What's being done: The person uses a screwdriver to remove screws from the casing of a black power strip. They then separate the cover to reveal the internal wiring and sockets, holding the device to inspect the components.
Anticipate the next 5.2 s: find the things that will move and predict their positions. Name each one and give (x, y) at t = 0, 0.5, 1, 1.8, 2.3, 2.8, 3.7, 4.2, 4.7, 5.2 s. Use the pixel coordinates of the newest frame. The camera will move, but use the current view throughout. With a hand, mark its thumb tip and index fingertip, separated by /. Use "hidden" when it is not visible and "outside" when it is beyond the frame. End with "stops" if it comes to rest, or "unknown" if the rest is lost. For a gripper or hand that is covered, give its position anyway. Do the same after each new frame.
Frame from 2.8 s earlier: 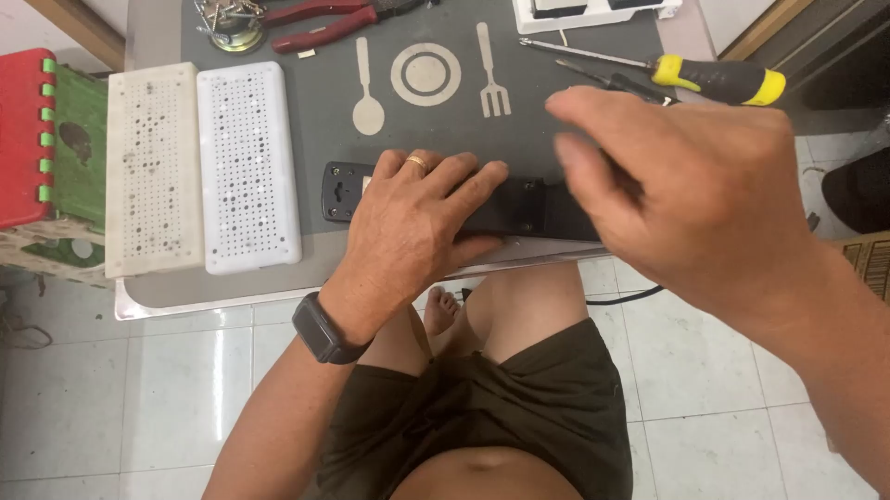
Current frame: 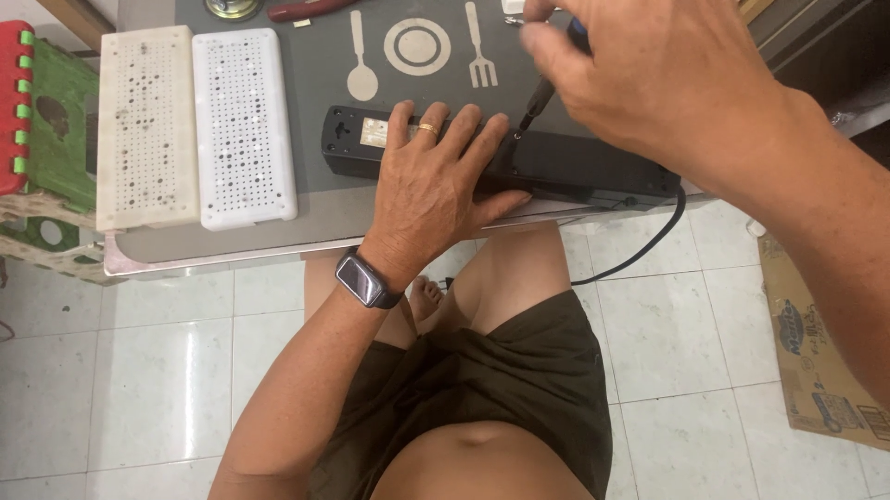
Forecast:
black screwdriver with blue cap: hidden (554, 73) (565, 76) (586, 59) (611, 44) (605, 70) (595, 115) (566, 135) (582, 104) (571, 121)
left hand: (528, 188)/(497, 123) (528, 189)/(498, 122) (528, 190)/(499, 123) (537, 189)/(501, 119) (519, 92)/(492, 119) (515, 56)/(474, 63) (475, 205)/(465, 105) (497, 203)/(491, 117) (496, 200)/(490, 125) (495, 199)/(479, 149)

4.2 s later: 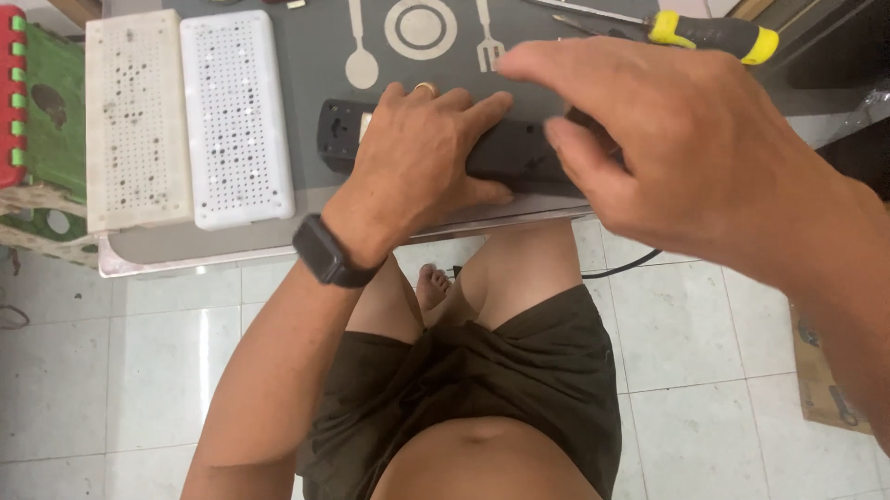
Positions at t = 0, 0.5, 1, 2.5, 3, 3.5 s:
black power strip: (512, 150) (514, 145) (517, 145) (513, 132) (512, 132) (530, 135)
black screwdriver with blue cap: (584, 128) (603, 91) (590, 111) (559, 92) hidden hidden
left hand: (506, 196)/(500, 103) (505, 192)/(499, 111) (504, 192)/(487, 138) (501, 181)/(508, 110) (499, 179)/(508, 100) (511, 184)/(527, 80)
right hand: (580, 116)/(515, 57) (570, 78)/(553, 60) (588, 112)/(532, 41) (673, 42)/(663, 20) unknown

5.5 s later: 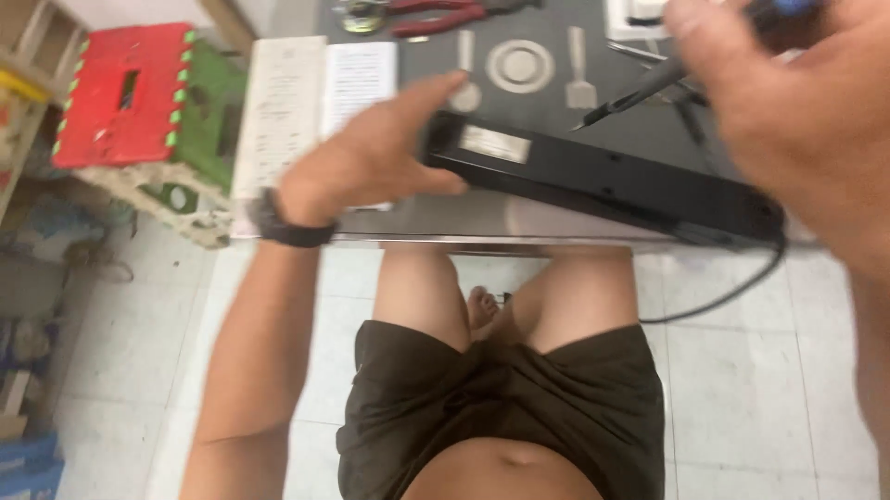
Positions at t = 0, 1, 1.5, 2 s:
black power strip: (601, 178) (559, 184) (567, 190) (579, 186)
black screwdriver with blue cap: (674, 69) (476, 78) (446, 82) (425, 67)
left hand: (456, 184)/(463, 71) (460, 200)/(429, 79) (460, 203)/(433, 80) (459, 202)/(438, 96)
right hand: outside/(696, 34) (457, 49)/outside (423, 65)/(411, 50) (398, 47)/(399, 44)

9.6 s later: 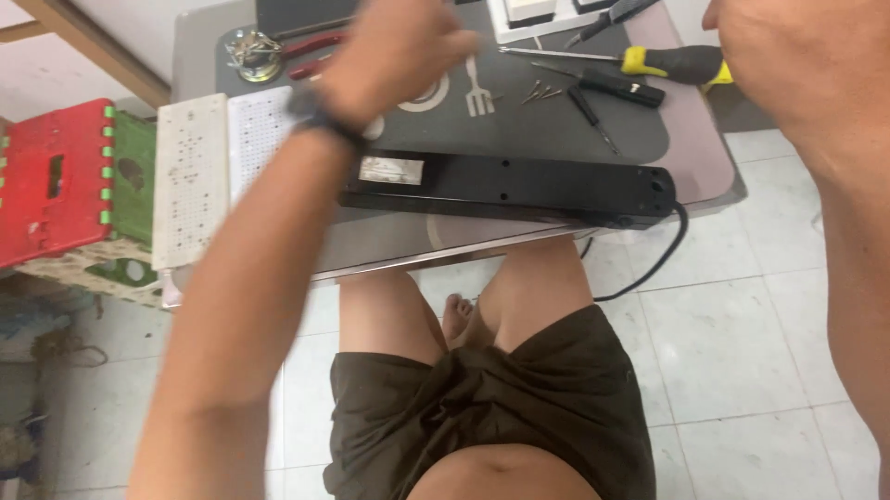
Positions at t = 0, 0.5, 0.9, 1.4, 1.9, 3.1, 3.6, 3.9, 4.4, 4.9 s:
black power strip: (503, 185) (493, 191) (479, 201) (477, 207) (486, 204) (499, 202) (499, 194) (497, 196) (487, 200) (495, 204)
black screwdriver with blue cap: hidden (395, 115) (341, 139) (324, 142) (295, 136) (285, 141) (285, 134) (294, 126) (290, 134) (286, 142)
left hand: (462, 46)/(428, 63) (371, 221)/(341, 124) (364, 218)/(329, 122) (361, 222)/(326, 125) (358, 221)/(337, 196) (361, 218)/(347, 193) stops

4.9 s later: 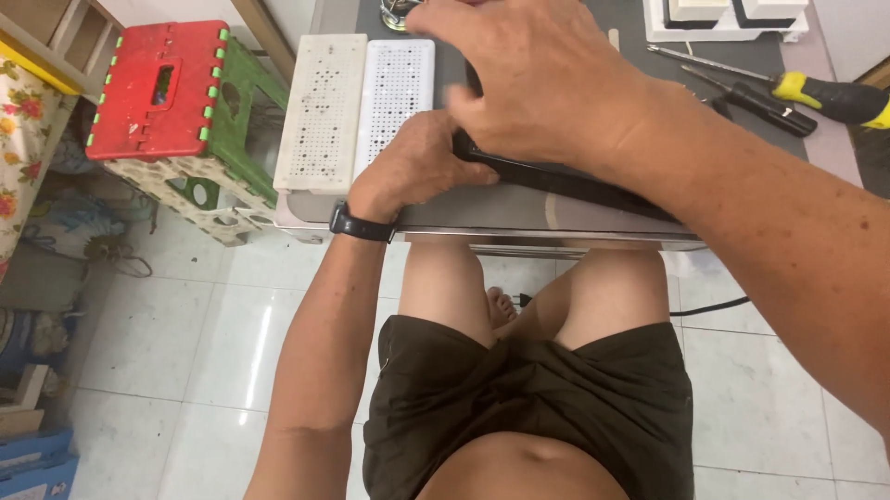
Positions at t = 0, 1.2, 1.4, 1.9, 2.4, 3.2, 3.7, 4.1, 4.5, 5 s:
black power strip: (619, 194) (570, 187) (583, 192) (592, 192) (595, 195) (597, 196) (592, 195) (592, 196) (591, 195) (603, 194)
black screwdriver with blue cap: (473, 81) (458, 77) (457, 80) (463, 57) (463, 69) (469, 67) (471, 73) (472, 70) (471, 75) (455, 72)
left hand: (491, 177)/(477, 150) (474, 175)/(471, 136) (476, 172)/(466, 135) (474, 174)/(477, 138) (477, 173)/(471, 144) (476, 175)/(475, 141) stops
right hand: (461, 79)/(428, 29) (454, 68)/(424, 28) (452, 84)/(419, 21) (476, 62)/(410, 7) (475, 71)/(404, 15) (470, 65)/(410, 22) (481, 72)/(431, 27) (487, 77)/(423, 25) (485, 76)/(423, 26) (458, 68)/(416, 38)

